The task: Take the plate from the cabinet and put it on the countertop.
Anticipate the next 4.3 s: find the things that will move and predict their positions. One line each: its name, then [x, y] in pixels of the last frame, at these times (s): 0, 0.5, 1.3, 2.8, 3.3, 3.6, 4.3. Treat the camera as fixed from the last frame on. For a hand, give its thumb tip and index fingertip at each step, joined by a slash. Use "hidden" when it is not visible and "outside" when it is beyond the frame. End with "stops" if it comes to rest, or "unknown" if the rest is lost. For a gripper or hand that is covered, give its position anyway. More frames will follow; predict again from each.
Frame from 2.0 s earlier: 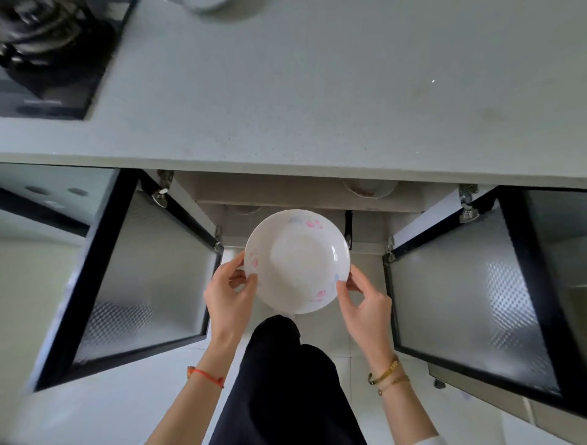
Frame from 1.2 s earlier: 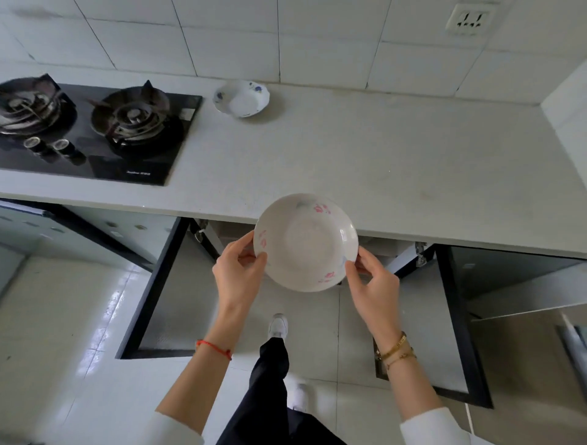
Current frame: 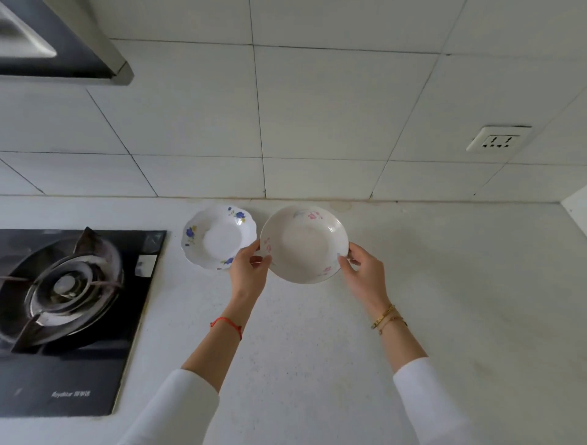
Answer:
white plate with pink flowers: [304, 243] [301, 225] [298, 231] stops
left hand: [267, 256]/[265, 238] [270, 238]/[268, 223] [271, 243]/[267, 231] [263, 312]/[260, 281] outside/[296, 442] outside outside
right hand: [341, 258]/[338, 248] [331, 236]/[329, 233] [325, 240]/[329, 230] [385, 313]/[394, 281] outside/[472, 422] outside outside

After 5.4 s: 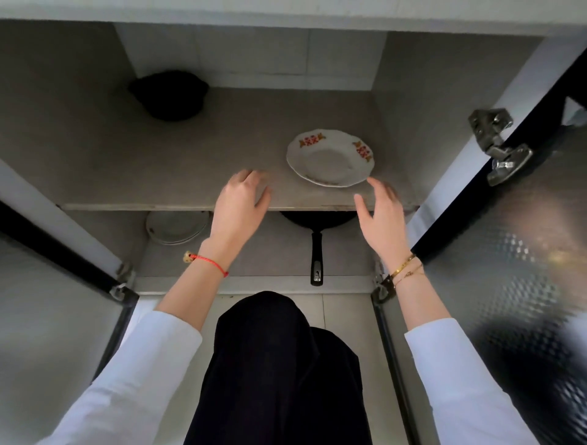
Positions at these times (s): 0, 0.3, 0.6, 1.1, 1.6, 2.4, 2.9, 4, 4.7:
scalloped plate with red and orange pattern: [330, 158] [330, 158] [330, 158] [331, 154] [324, 174] [292, 238] [291, 215] hidden hidden
left hand: [266, 188]/[267, 176] [279, 160]/[279, 151] [295, 155]/[288, 156] [294, 162]/[292, 158] [278, 183]/[279, 174] [245, 244]/[244, 219] [245, 232]/[245, 208] unknown
right hand: [358, 194]/[367, 178] [366, 167]/[377, 152] [367, 165]/[378, 156] [368, 171]/[364, 168] [366, 192]/[362, 176] [345, 250]/[343, 224] [347, 238]/[346, 215] unknown

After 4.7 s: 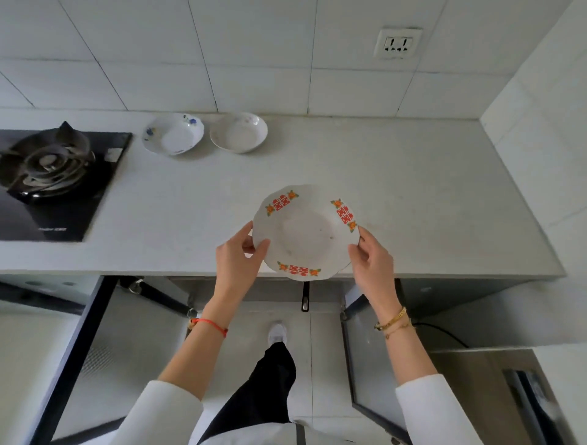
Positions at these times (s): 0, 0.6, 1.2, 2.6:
scalloped plate with red and orange pattern: [305, 232] [305, 129] [308, 122] [305, 131]
left hand: [266, 241]/[262, 217] [273, 139]/[270, 122] [284, 129]/[280, 116] [283, 139]/[280, 130]
right hand: [351, 243]/[349, 227] [342, 137]/[340, 124] [338, 128]/[335, 121] [330, 136]/[331, 131]

